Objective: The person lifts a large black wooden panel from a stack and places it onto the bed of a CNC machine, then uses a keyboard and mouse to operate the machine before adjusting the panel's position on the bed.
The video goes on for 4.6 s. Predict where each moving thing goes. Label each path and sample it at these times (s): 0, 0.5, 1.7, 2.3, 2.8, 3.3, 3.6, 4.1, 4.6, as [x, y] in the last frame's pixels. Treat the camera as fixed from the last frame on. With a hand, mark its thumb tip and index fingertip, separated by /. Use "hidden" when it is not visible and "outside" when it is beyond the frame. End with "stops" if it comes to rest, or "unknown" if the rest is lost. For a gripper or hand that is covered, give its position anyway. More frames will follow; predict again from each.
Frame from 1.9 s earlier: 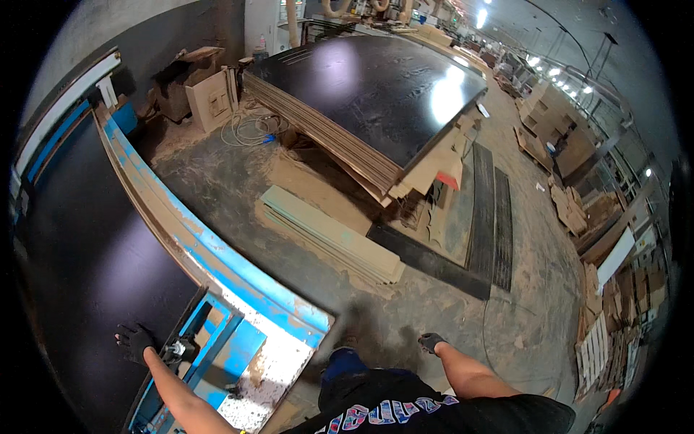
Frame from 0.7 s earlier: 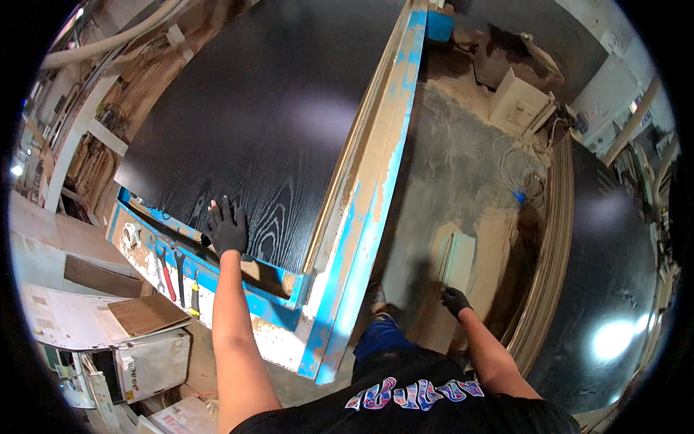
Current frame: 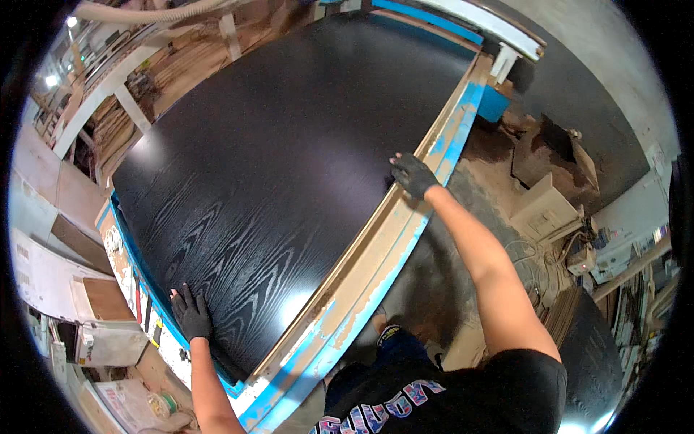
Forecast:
large black wood-grain panel: [287, 152] [269, 169] [254, 197] [248, 179] [254, 188] [239, 194] [258, 180] [312, 129] [344, 104]
left hand: [198, 299]/[182, 285] [196, 308]/[180, 294] [260, 293]/[233, 284] [279, 288]/[250, 278] [235, 335]/[213, 332] [237, 339]/[215, 332] [233, 349]/[211, 339] [289, 260]/[264, 252] [273, 270]/[252, 261]
right hand: [393, 173]/[393, 160] [358, 162]/[346, 146] [302, 247]/[284, 228] [300, 262]/[282, 244] [338, 221]/[325, 201] [344, 218]/[331, 198] [337, 225]/[327, 209] [318, 246]/[306, 221] [355, 197]/[342, 172]

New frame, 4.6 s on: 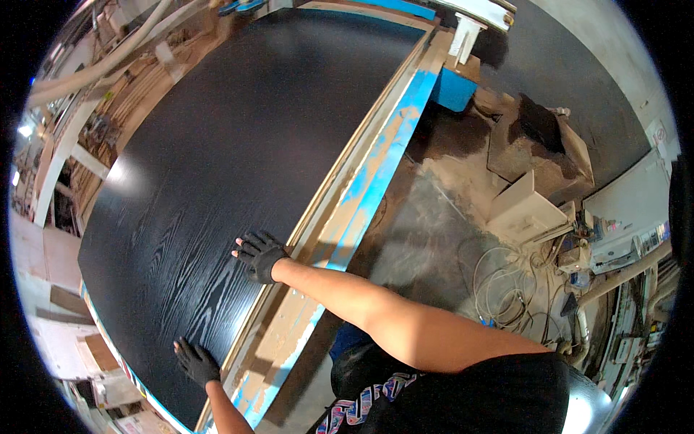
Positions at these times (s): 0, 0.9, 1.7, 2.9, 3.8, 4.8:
large black wood-grain panel: [228, 168] [284, 96] [276, 91] [301, 73] [323, 63] [336, 47]
left hand: [195, 347]/[180, 340] [269, 190]/[250, 182] [275, 190]/[256, 181] [303, 155]/[283, 148] [371, 81]/[354, 75] [403, 59]/[391, 52]
right hand: [247, 279]/[233, 252] [278, 185]/[268, 162] [297, 131]/[284, 119] [348, 35]/[344, 33] [383, 37]/[375, 32] [390, 44]/[384, 37]

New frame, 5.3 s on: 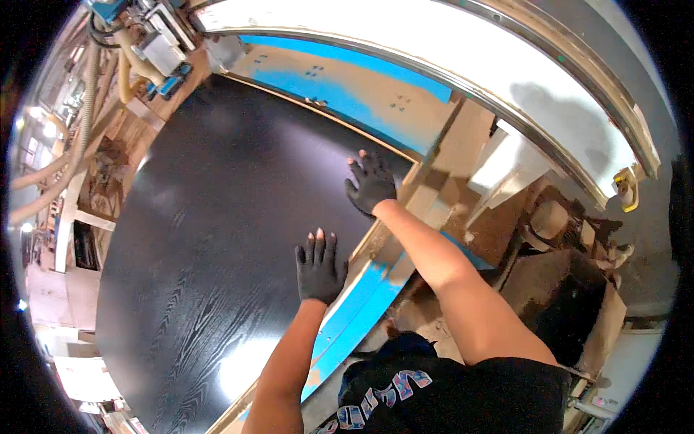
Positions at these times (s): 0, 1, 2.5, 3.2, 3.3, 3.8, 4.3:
large black wood-grain panel: [211, 239] [191, 263] [191, 272] [192, 265] [190, 273] [191, 283] [190, 287]
left hand: [340, 264]/[328, 238] [289, 355]/[269, 335] [250, 353]/[233, 339] [247, 356]/[231, 342] [248, 355]/[231, 341] [254, 353]/[236, 340] [256, 361]/[238, 347]
right hand: [346, 185]/[348, 161] [375, 166]/[374, 142] [367, 173]/[376, 151] [370, 164]/[376, 144] [371, 163]/[375, 147] [384, 162]/[388, 141] [380, 162]/[387, 142]

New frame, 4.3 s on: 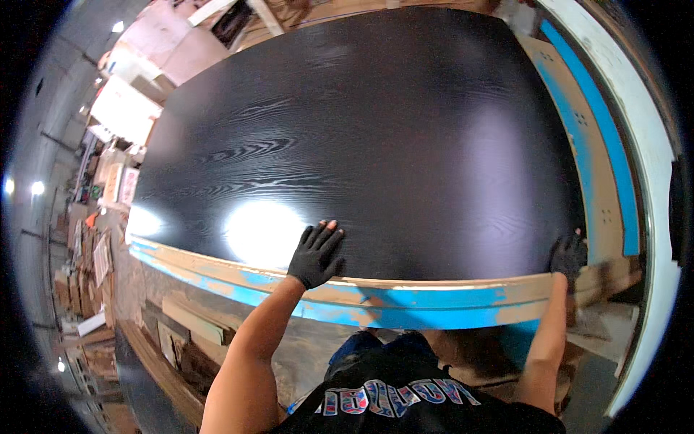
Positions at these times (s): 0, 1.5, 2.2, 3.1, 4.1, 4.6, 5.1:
large black wood-grain panel: [352, 141] [143, 131] stops
left hand: [337, 258]/[338, 232] [294, 277]/[293, 262] [219, 358]/[222, 360] [141, 278]/[145, 279] [138, 230]/[140, 230] [124, 172]/[125, 169] [107, 138]/[106, 136]
right hand: [566, 234]/[580, 228] [338, 226]/[347, 201] [204, 204]/[202, 188] [168, 200]/[168, 188] [173, 228]/[180, 233] [133, 158]/[133, 154] [117, 136]/[117, 132]

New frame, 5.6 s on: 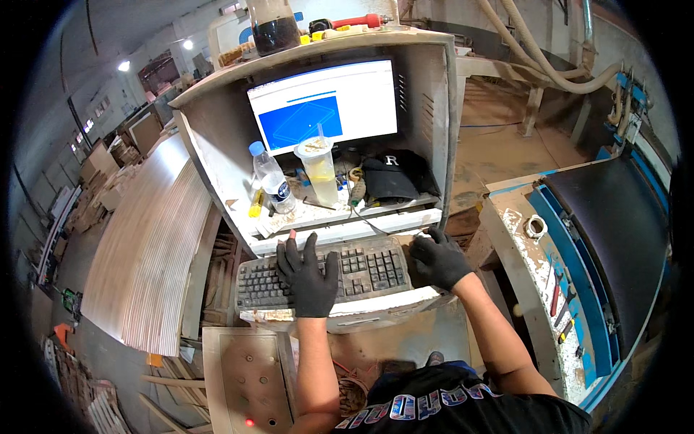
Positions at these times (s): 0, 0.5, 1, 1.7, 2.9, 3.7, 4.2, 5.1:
dusty computer mouse: [424, 251] [423, 252] [418, 246] [423, 249] [420, 255] [439, 257] [439, 257] hidden
left hand: [332, 256]/[313, 236] [332, 258]/[313, 241] [314, 256]/[300, 239] [317, 254]/[304, 239] [328, 258]/[313, 242] [466, 238]/[445, 223] [519, 190]/[518, 174] [405, 183]/[401, 183]
right hand: [416, 261]/[418, 244] [417, 267]/[419, 245] [408, 264]/[413, 245] [412, 266]/[418, 245] [413, 272]/[417, 250] [489, 249]/[488, 241] [556, 210]/[557, 205] [556, 192]/[565, 192]

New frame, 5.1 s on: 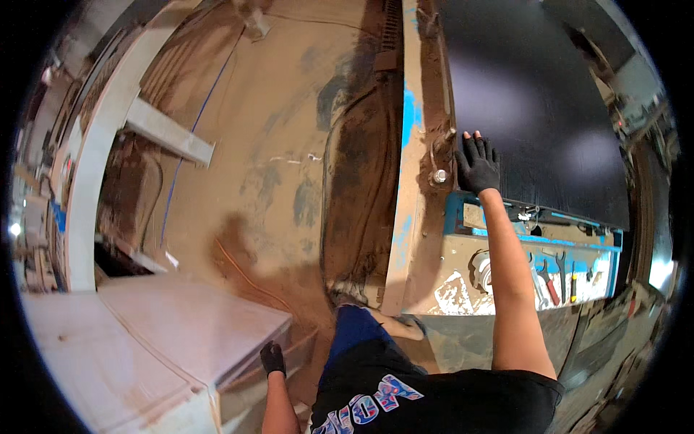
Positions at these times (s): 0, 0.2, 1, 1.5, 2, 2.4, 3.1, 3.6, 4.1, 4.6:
left hand: [283, 338]/[278, 335] [255, 295]/[252, 291] [240, 206]/[242, 209] [279, 88]/[278, 91] [350, 39]/[349, 42] outside outside outside outside outside
right hand: [474, 158]/[484, 138] [473, 154]/[485, 135] [488, 142]/[497, 132] [512, 172]/[517, 174] [504, 79]/[517, 81] [470, 10]/[483, 11] [504, 22]/[515, 24] outside outside outside

